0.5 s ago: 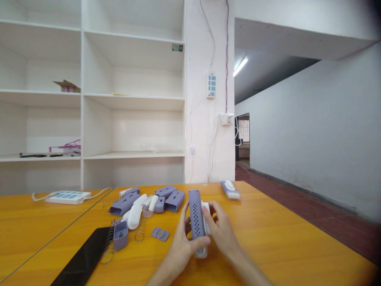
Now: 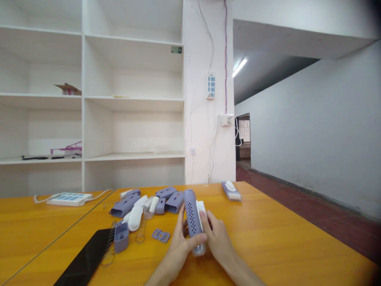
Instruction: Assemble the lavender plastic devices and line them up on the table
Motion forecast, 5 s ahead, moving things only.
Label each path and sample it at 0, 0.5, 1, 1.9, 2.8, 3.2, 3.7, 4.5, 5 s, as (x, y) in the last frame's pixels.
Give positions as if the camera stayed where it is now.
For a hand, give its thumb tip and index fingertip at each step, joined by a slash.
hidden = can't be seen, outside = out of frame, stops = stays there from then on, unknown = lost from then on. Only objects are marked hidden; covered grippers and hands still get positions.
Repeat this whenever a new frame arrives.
lavender device with white brush: (195, 220) (200, 221) (191, 220) (196, 214) (197, 215) (192, 213) (195, 223) (217, 191) (218, 191)
left hand: (205, 234)/(185, 202) (208, 239)/(192, 203) (198, 229)/(186, 202) (204, 230)/(186, 198) (208, 231)/(189, 198) (197, 219)/(188, 201) (190, 216)/(195, 216) (198, 242)/(203, 228) (197, 238)/(204, 224)
right hand: (202, 215)/(201, 225) (205, 208)/(204, 210) (199, 210)/(199, 214) (206, 207)/(205, 213) (208, 209)/(206, 213) (206, 209)/(206, 204) (191, 243)/(188, 216) (217, 198)/(218, 193) (215, 210)/(215, 206)

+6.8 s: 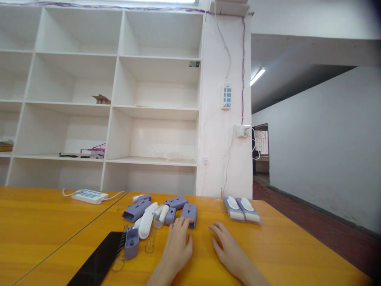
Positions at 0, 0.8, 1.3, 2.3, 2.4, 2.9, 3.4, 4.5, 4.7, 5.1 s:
lavender perforated housing: (189, 214) (192, 216) (197, 217) (218, 247) (217, 247) (215, 245) (220, 240) (222, 244) (225, 240) (231, 232)
small flat lavender plate: hidden hidden hidden (189, 238) (196, 243) stops
small white roller: (164, 213) (164, 213) (164, 213) (164, 213) (164, 213) (164, 213) (164, 213) (166, 205) (173, 198) (216, 228)
left hand: (189, 237)/(194, 224) (192, 236)/(188, 222) (183, 235)/(181, 226) (186, 241)/(188, 238) (191, 246)/(193, 243) (163, 227)/(167, 217) (164, 220)/(167, 210) (167, 205)/(166, 202) (176, 198)/(174, 193) (219, 220)/(218, 219)
right hand: (216, 240)/(209, 227) (215, 240)/(209, 227) (210, 241)/(200, 231) (223, 249)/(233, 266) (219, 242)/(228, 256) (219, 259)/(211, 238) (226, 253)/(220, 232) (229, 261)/(224, 229) (231, 254)/(229, 218) (230, 235)/(237, 206)

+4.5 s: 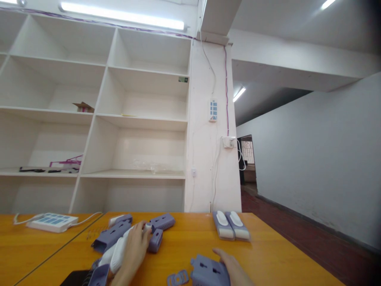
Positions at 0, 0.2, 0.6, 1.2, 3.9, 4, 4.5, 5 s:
lavender perforated housing: (210, 273) (212, 267) (218, 256) (211, 259) (210, 264) (210, 269) (211, 273) (211, 272)
small white roller: (147, 228) (154, 220) (200, 254) (194, 246) (195, 258) stops
left hand: (149, 227)/(148, 223) (159, 219)/(157, 213) (205, 243)/(205, 241) (195, 233)/(197, 234) (198, 265)/(194, 240) (200, 265)/(196, 240) (200, 265)/(201, 244) (199, 264)/(199, 241)
right hand: outside/(213, 251) (219, 285)/(217, 238) (217, 261)/(225, 224) (207, 275)/(210, 234) (209, 276)/(204, 245) (209, 279)/(205, 244) outside/(204, 245) outside/(204, 244)

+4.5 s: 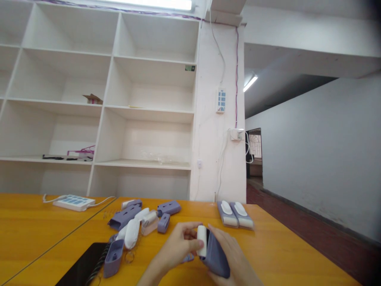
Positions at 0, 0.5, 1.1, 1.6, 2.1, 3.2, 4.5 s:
lavender perforated housing: (215, 253) (216, 253) (215, 255) (219, 258) (214, 264) (214, 263) (247, 241)
small white roller: (202, 241) (202, 241) (202, 245) (207, 247) (206, 254) hidden hidden
left hand: (206, 246)/(207, 228) (205, 245)/(205, 226) (206, 239)/(205, 231) (214, 245)/(208, 245) (208, 236)/(208, 244) unknown
right hand: (219, 268)/(209, 229) (218, 267)/(210, 229) (220, 267)/(210, 230) (223, 269)/(213, 232) (218, 272)/(208, 238) (217, 274)/(206, 239) (242, 222)/(237, 221)

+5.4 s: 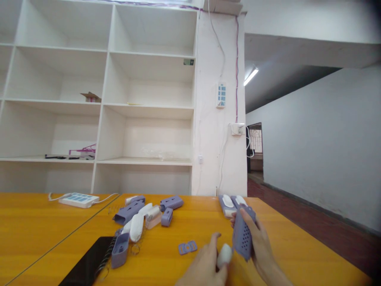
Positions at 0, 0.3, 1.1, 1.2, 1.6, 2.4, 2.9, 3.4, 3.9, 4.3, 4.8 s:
lavender perforated housing: (243, 233) (237, 233) (223, 245) (223, 245) (223, 245) (223, 249) (221, 247) (222, 247) stops
small white roller: (224, 256) (207, 238) (211, 237) (211, 236) (211, 237) (210, 242) stops
left hand: (225, 267)/(222, 238) (211, 237)/(206, 223) (214, 230)/(212, 222) (214, 231)/(212, 222) (216, 232)/(213, 223) (218, 238)/(211, 229) (215, 234)/(215, 237) (218, 235)/(218, 243) (216, 237)/(217, 237) (215, 236)/(215, 236) (212, 237)/(215, 237)
right hand: (241, 213)/(238, 210) (230, 237)/(234, 211) (221, 256)/(215, 222) (221, 256)/(215, 222) (223, 257)/(215, 223) (225, 260)/(213, 227) (224, 259)/(214, 227) (225, 260)/(213, 227) (226, 264)/(213, 230) stops

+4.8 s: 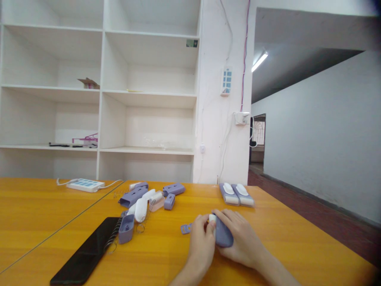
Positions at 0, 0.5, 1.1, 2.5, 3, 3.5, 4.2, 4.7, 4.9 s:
lavender perforated housing: (223, 231) (223, 232) (224, 233) (231, 221) (231, 221) (230, 222) (229, 223) (229, 224) (227, 227)
small white roller: (213, 223) (212, 223) (212, 226) (221, 215) (222, 215) (221, 216) (219, 217) (219, 218) (216, 221)
clear plastic cap: (157, 205) (157, 205) (157, 205) (157, 205) hidden hidden (159, 183) (161, 179) (179, 193)
metal coil spring: (141, 226) (141, 226) (141, 226) (141, 226) (141, 226) (149, 221) (161, 212) (163, 219) hidden
left hand: (214, 220)/(216, 220) (213, 221)/(217, 224) (214, 221)/(218, 226) (203, 193)/(213, 207) (176, 193)/(176, 200) (155, 207)/(161, 204) (159, 182)/(159, 184) (166, 184)/(164, 184) (185, 196)/(179, 190)
right hand: (225, 243)/(213, 214) (224, 243)/(213, 214) (225, 246)/(213, 216) (233, 229)/(226, 201) (231, 229)/(226, 203) (230, 229)/(225, 203) (228, 230)/(223, 205) (229, 232)/(222, 205) (224, 236)/(218, 207)

